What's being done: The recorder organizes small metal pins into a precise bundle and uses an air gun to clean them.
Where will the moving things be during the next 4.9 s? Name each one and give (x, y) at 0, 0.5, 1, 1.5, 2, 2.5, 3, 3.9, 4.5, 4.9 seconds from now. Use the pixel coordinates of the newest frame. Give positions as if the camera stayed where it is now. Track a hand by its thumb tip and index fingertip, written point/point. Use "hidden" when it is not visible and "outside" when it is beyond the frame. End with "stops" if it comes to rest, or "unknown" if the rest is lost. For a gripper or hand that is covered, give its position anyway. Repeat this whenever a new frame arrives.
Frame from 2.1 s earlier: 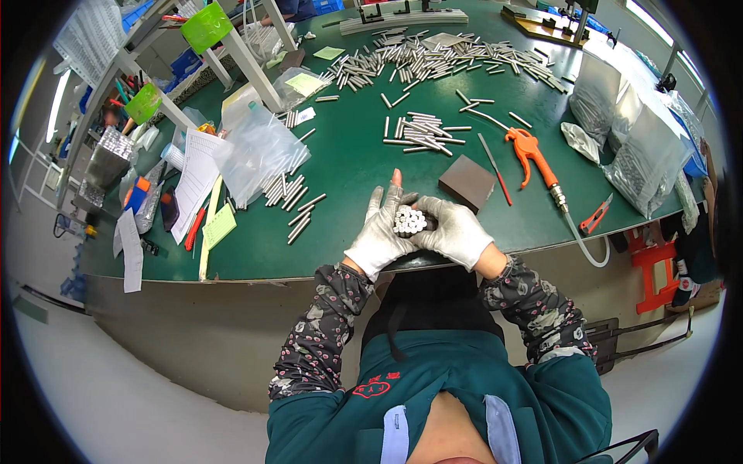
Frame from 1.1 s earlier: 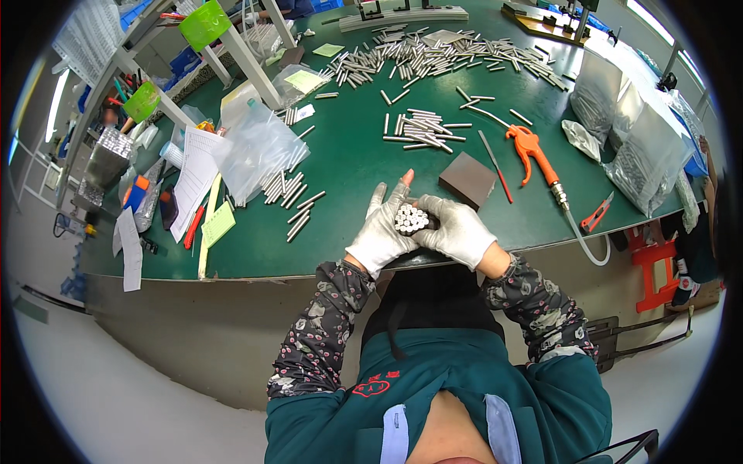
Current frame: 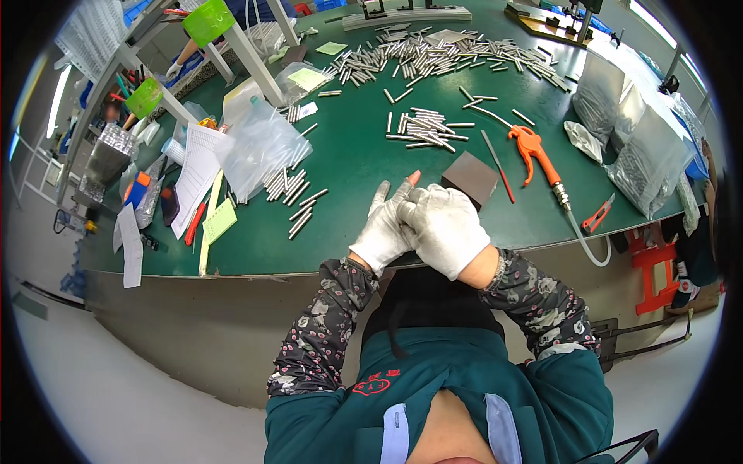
single metal pin: hidden hidden (432, 179) (439, 210) (434, 210) stops
left hand: (428, 225)/(431, 195) (430, 229)/(433, 198) (426, 235)/(429, 200) (420, 240)/(419, 191) stops
right hand: (411, 228)/(407, 217) (420, 215)/(419, 203) (444, 179)/(441, 169) (437, 217)/(433, 202) (433, 214)/(429, 207) stops

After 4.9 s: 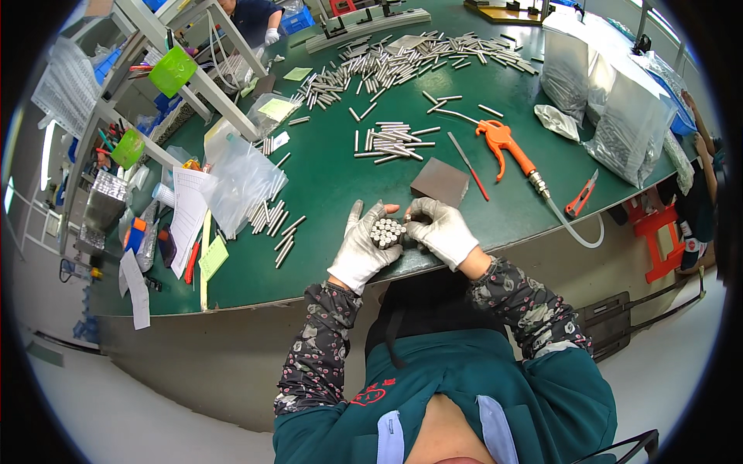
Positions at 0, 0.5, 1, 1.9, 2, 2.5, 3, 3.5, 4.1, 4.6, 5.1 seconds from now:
brown sanding block: (440, 183) (440, 183) (440, 183) (440, 183) (440, 183) (438, 182) (424, 203) (415, 210) (408, 220) (448, 190) (448, 190)
orange air gun: (500, 140) (500, 140) (500, 140) (500, 140) (500, 140) (500, 140) (500, 140) (500, 140) (500, 140) (498, 139) (507, 119)
right hand: (407, 227)/(407, 221) (410, 229)/(404, 225) (411, 231)/(405, 222) (403, 235)/(400, 227) (404, 235)/(401, 228) (433, 208)/(430, 173) (420, 226)/(421, 193) (414, 238)/(408, 199) (417, 235)/(407, 201) (498, 151)/(504, 132) (520, 140)/(523, 135)

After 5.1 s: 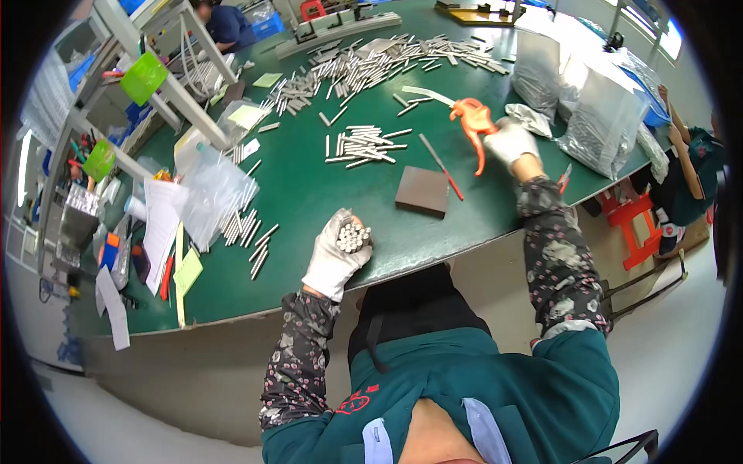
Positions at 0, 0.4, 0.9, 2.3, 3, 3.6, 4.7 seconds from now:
orange air gun: (477, 121) (477, 269) (506, 274) (484, 270) (473, 259) (481, 269) (474, 273)
left hand: (369, 250)/(356, 219) (365, 253)/(355, 220) (373, 257)/(369, 224) (374, 252)/(371, 230) (375, 256)/(370, 225) stops
right hand: (491, 140)/(494, 135) (489, 306)/(470, 283) (497, 305)/(496, 288) (485, 290)/(491, 277) (476, 279)/(478, 264) (486, 279)/(492, 268) (480, 287)/(486, 277)

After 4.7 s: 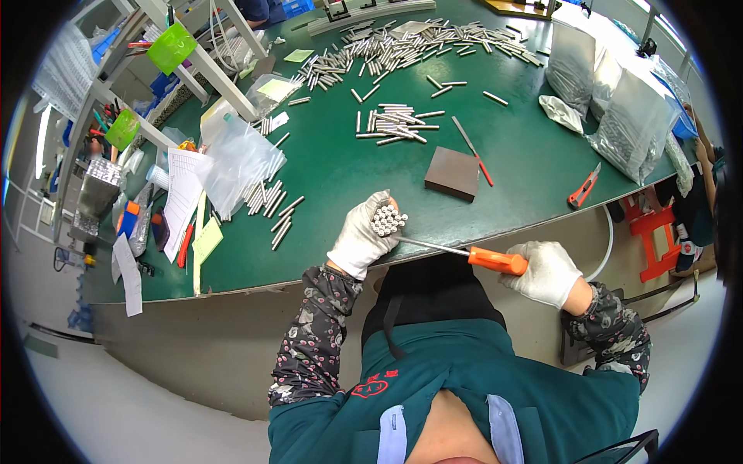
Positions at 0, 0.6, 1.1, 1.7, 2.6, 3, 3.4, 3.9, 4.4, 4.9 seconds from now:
bundle of metal pins: (388, 220) (381, 211) (380, 213) (380, 211) (371, 205) (374, 210) stops
orange air gun: (500, 261) (538, 113) (523, 119) (510, 123) stops
left hand: (401, 233)/(395, 202) (399, 228)/(390, 201) (399, 231)/(388, 199) (401, 226)/(387, 194) (398, 228)/(355, 162) (398, 237)/(352, 164) (399, 236)/(359, 165) stops
right hand: (504, 276)/(511, 267) (526, 132)/(535, 117) (537, 127)/(537, 112) (394, 223)/(396, 203) (379, 215)/(375, 195) (384, 224)/(379, 199) stops

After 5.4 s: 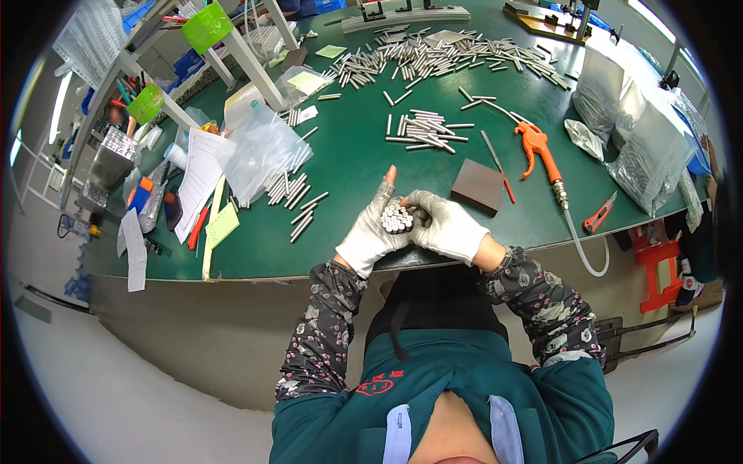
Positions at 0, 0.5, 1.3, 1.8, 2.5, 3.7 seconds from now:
bundle of metal pins: (397, 218) (385, 222) (466, 306) (471, 302) (481, 312) (428, 225)
left hand: (416, 240)/(388, 169) (411, 241)/(395, 186) (392, 243)/(368, 185) (377, 238)/(360, 186) (390, 240)/(371, 188) (245, 179)/(241, 172)
right hand: (408, 232)/(406, 205) (366, 241)/(381, 204) (463, 270)/(460, 276) (471, 287)/(465, 296) (482, 279)/(474, 290) (423, 218)/(431, 216)

